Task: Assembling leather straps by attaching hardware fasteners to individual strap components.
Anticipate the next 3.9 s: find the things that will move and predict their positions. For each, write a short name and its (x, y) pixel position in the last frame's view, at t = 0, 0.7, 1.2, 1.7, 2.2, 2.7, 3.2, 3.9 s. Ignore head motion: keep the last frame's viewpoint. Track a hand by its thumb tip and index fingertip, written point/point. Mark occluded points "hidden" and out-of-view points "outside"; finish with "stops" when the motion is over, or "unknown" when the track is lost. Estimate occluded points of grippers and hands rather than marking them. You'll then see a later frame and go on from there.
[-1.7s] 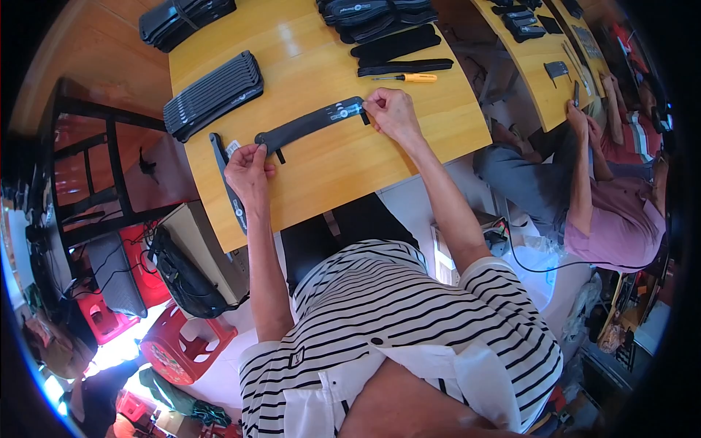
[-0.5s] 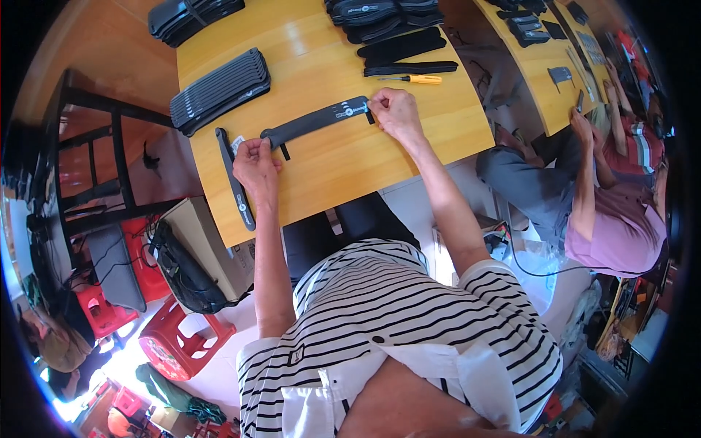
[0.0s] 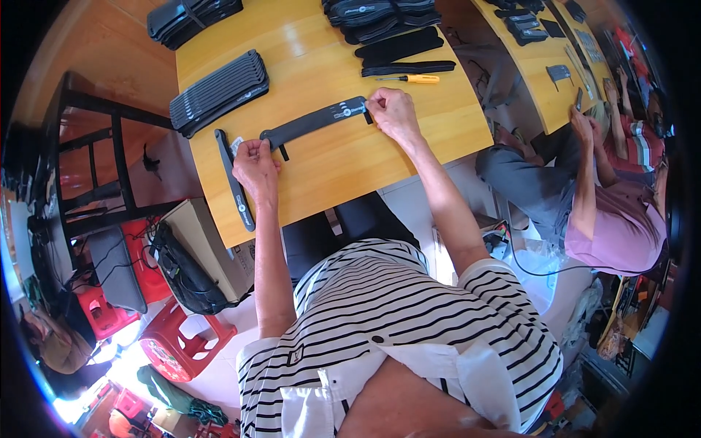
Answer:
black strap with white logo: (317, 122) (316, 123) (314, 125) (315, 125) (311, 136) stops
thin bunch of black logo straps: (233, 181) (233, 181) (233, 181) (233, 181) (233, 181) (233, 181) (232, 172) (252, 197)
left hand: (265, 140)/(265, 146) (266, 139)/(265, 145) (266, 138)/(265, 145) (258, 135)/(257, 140) (341, 140)/(315, 107) (331, 148)/(300, 115) (248, 195)/(226, 192) (248, 212)/(273, 206)
right hand: (369, 101)/(372, 105) (369, 101)/(373, 104) (370, 101)/(373, 102) (369, 95)/(372, 97) (355, 127)/(354, 95) (353, 134)/(352, 98) (388, 112)/(388, 94) (409, 86)/(408, 75)

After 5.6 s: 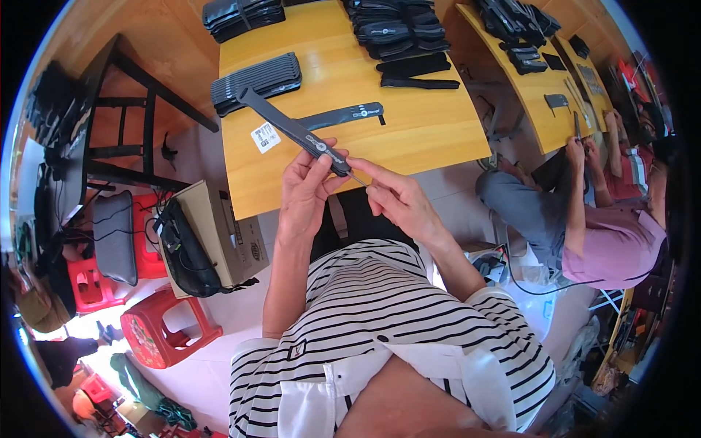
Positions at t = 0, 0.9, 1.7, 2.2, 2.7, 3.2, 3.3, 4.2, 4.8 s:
thin bunch of black logo straps: (294, 130) (284, 136) (288, 133) (262, 153) (267, 141) (284, 126) (296, 117) (345, 115) (359, 113)
yellow-handled screwdriver: (367, 184) (374, 179) (371, 187) (367, 182) (370, 180) (377, 181) (379, 185) (388, 174) (394, 170)
left hand: (326, 154)/(333, 141) (335, 159)/(334, 142) (332, 158)/(334, 143) (340, 162)/(330, 146) (342, 161)/(334, 143) (344, 161)/(342, 144) (343, 158)/(343, 143) (372, 161)/(355, 177) (369, 155)/(360, 176)
right hand: (371, 188)/(353, 159) (374, 185)/(358, 153) (375, 193)/(357, 161) (370, 187)/(357, 157) (373, 181)/(362, 151) (376, 183)/(364, 157) (381, 186)/(368, 156) (389, 178)/(371, 157) (395, 169)/(376, 150)

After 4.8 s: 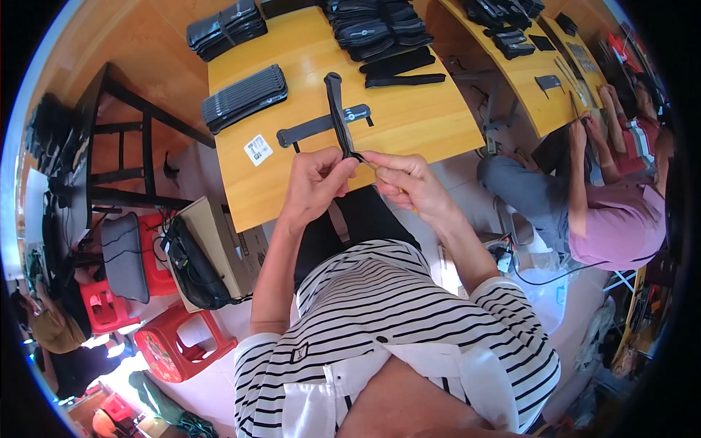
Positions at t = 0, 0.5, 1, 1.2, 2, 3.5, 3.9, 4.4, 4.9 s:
black strap with white logo: hidden hidden hidden hidden hidden (403, 46) (350, 133) (348, 196) (323, 145)
thin bunch of black logo straps: (340, 118) (297, 115) (297, 130) (321, 116) (333, 150) (243, 169) stops
yellow-handled screwdriver: (379, 171) (399, 123) (418, 94) (412, 98) stops
left hand: (353, 159)/(347, 180) (281, 154)/(291, 175) (297, 165)/(306, 184) (322, 155)/(327, 178) (339, 148)/(339, 176) (245, 204)/(264, 211) (235, 205)/(261, 219) (323, 214)/(326, 217) (289, 156)/(290, 159)
right hand: (381, 170)/(361, 153) (408, 134)/(395, 119) (392, 115)/(388, 103) (345, 161)/(350, 146) (346, 145)/(354, 162) (466, 43)/(462, 52) (419, 118)/(409, 111) (388, 172)/(382, 163) (372, 132)/(373, 132)

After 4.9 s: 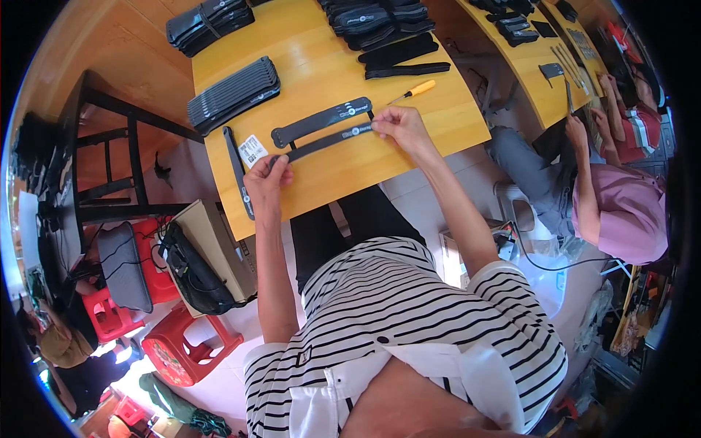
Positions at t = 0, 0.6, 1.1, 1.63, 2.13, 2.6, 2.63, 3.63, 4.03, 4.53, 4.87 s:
black strap with white logo: (322, 143) (324, 126) stops
left hand: (285, 158)/(286, 160) (280, 143)/(279, 145) (281, 144)/(280, 145) (278, 141)/(278, 144) (279, 141)/(278, 146) (280, 142)/(279, 146) (280, 142)/(279, 146) (281, 140)/(278, 147) (280, 139)/(277, 146) (275, 140)/(271, 146) (268, 143)/(266, 146)
right hand: (374, 126)/(375, 126) (372, 110)/(371, 107) (376, 109)/(374, 105) (373, 109)/(374, 104) (373, 108)/(375, 104) (374, 108)/(375, 104) (374, 108)/(375, 104) (375, 107)/(375, 104) (374, 108)/(375, 105) (375, 108)/(376, 105) (377, 113)/(375, 106)

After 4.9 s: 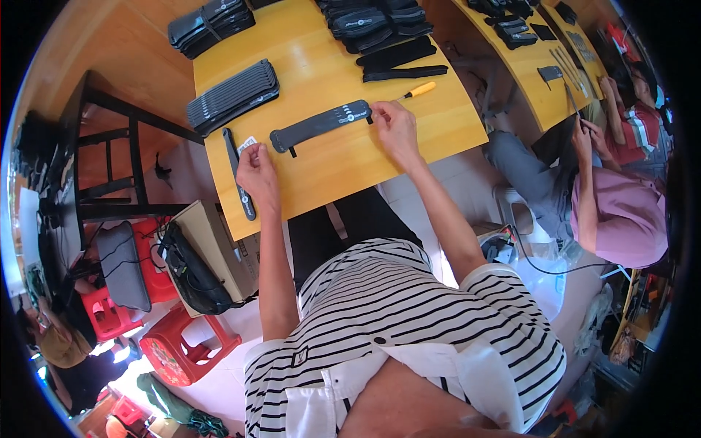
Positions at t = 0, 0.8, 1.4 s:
left hand: (267, 145)/(265, 148) (243, 193)/(219, 188) (249, 205)/(238, 206)
right hand: (375, 116)/(373, 109) (406, 128)/(405, 114) (424, 111)/(417, 101)

